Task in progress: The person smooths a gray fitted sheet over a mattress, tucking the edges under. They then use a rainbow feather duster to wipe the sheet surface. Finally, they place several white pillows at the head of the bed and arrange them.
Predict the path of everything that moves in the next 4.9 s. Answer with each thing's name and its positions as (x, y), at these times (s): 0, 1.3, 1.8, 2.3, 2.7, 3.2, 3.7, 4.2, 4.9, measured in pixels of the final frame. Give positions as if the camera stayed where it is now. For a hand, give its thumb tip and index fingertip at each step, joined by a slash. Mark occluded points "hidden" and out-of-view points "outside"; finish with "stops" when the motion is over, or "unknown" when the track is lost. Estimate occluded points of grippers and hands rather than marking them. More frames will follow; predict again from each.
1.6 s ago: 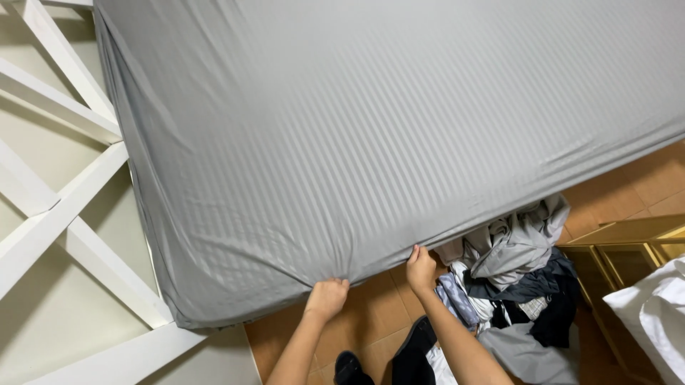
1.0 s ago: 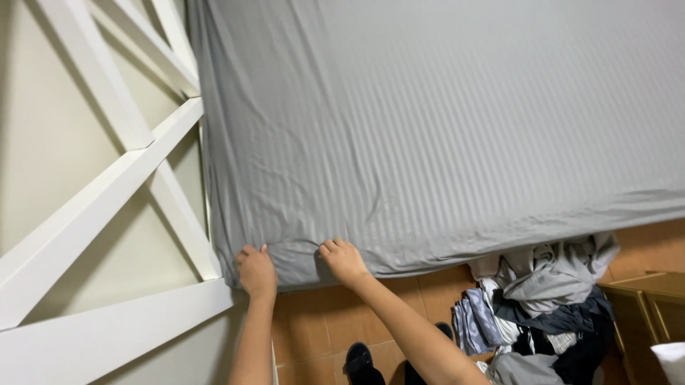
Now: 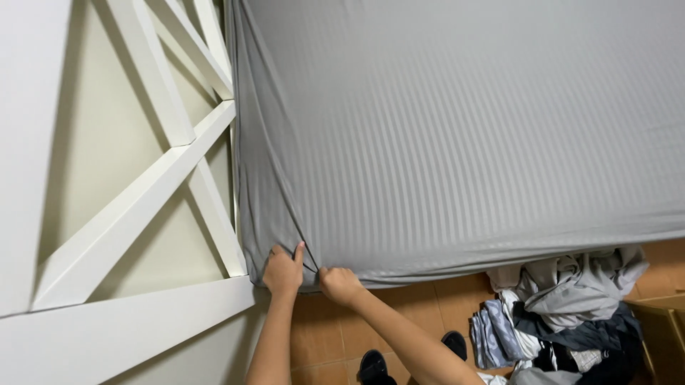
gray fitted sheet: (444, 134) (465, 122) (469, 97) stops
rainbow feather duster: hidden hidden outside outside outside outside outside outside (398, 111)
left hand: (298, 244)/(280, 253) (424, 220)/(397, 194) (505, 288)/(514, 246) outside outside outside outside (507, 365)/(506, 351) (425, 219)/(412, 216)
right hand: (323, 277)/(326, 275) (539, 214)/(578, 205) (575, 279)/(597, 254) outside outside outside outside (502, 337)/(486, 332) (431, 239)/(416, 249)

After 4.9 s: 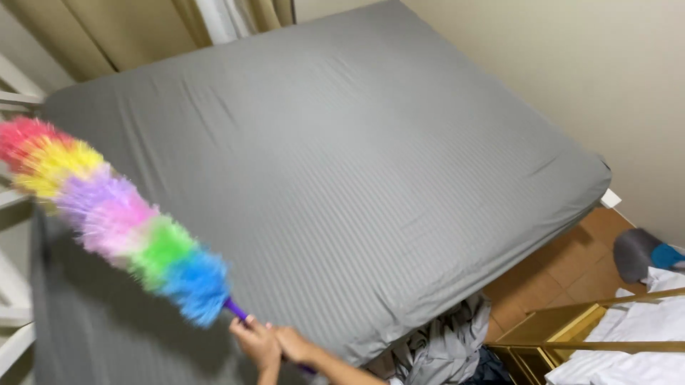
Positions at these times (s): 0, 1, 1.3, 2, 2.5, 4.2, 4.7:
rainbow feather duster: (158, 250) (328, 191) (531, 186) (199, 258) (365, 144) (304, 96) (463, 130)
left hand: (250, 317)/(241, 317) (306, 246)/(293, 234) (298, 245)/(281, 227) (222, 268)/(209, 264) (235, 259)/(219, 250) (281, 178)/(259, 169) (284, 169)/(265, 157)
right hand: (271, 328)/(265, 341) (368, 226)/(368, 220) (505, 213)/(509, 221) (258, 279)/(261, 281) (342, 215)/(348, 212) (339, 133)/(342, 135) (444, 163)/(449, 168)

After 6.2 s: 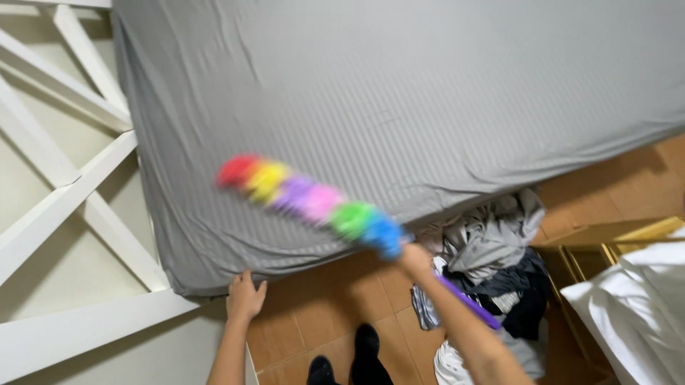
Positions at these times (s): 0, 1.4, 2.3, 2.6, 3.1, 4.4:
rainbow feather duster: (351, 219) outside outside (425, 309) (427, 123) (487, 96)
white striped pillow: (642, 305) (642, 305) (642, 305) (642, 305) (642, 305) outside
left hand: (265, 281)/(250, 269) outside/(561, 354) (475, 346)/(479, 322) (404, 282)/(404, 264) (395, 190)/(385, 168) outside/(681, 243)
right hand: (402, 253)/(404, 255) outside outside (429, 363)/(429, 352) (413, 227)/(418, 221) outside

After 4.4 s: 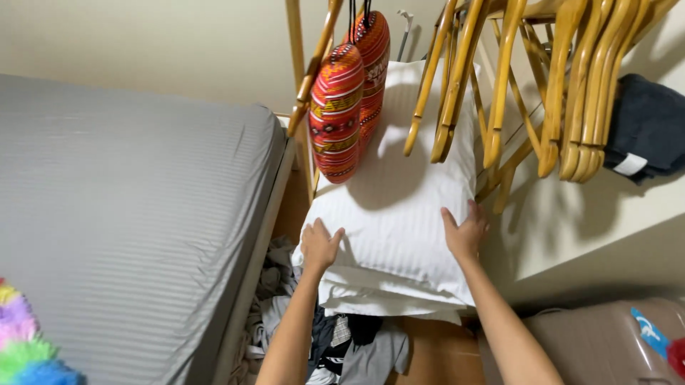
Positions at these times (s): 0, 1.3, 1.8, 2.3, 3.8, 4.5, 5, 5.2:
white striped pillow: (396, 187) (413, 187) (400, 177) (395, 176) (434, 180) (429, 260) outside outside
left hand: (343, 233)/(317, 220) (351, 241)/(320, 234) (376, 182)/(357, 165) (382, 175)/(361, 146) (364, 220)/(359, 206) (348, 309)/(341, 284) outside outside
right hand: (442, 213)/(469, 201) (458, 215)/(476, 213) (391, 207)/(440, 181) (389, 190)/(398, 197) (499, 206)/(487, 201) (504, 291)/(494, 275) outside/(503, 374) outside

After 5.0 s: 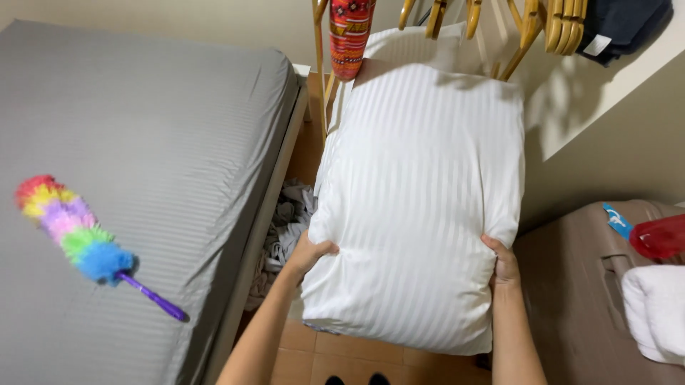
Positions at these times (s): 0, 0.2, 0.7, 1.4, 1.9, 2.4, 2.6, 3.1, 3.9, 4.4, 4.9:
white striped pillow: (417, 209) (411, 246) (337, 353) outside outside outside outside outside outside outside outside
left hand: (334, 248)/(331, 226) (324, 283)/(318, 261) outside outside outside outside outside outside outside outside (67, 353)/(41, 345)
right hand: (485, 237)/(477, 225) (483, 263)/(472, 251) (427, 329)/(403, 313) outside outside/(6, 357) outside outside outside outside outside (87, 337)/(79, 305)

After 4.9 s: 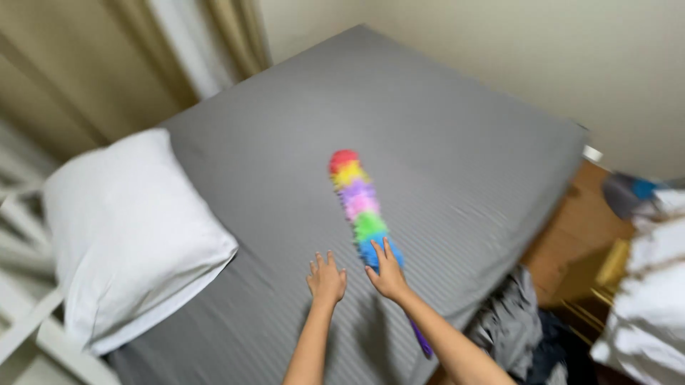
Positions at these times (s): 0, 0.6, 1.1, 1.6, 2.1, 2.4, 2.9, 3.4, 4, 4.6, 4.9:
white striped pillow: (653, 289) (653, 289) (653, 289) outside outside outside outside outside (479, 374) (185, 328) (187, 350)
left hand: (344, 269)/(328, 248) (598, 283)/(587, 252) outside/(677, 239) (667, 227)/(614, 210) outside/(683, 228) outside outside outside outside outside outside
right hand: (366, 268)/(373, 238) (647, 295)/(672, 282) outside outside outside outside outside outside outside/(605, 376) (282, 289)/(280, 286) (268, 328)/(267, 306)

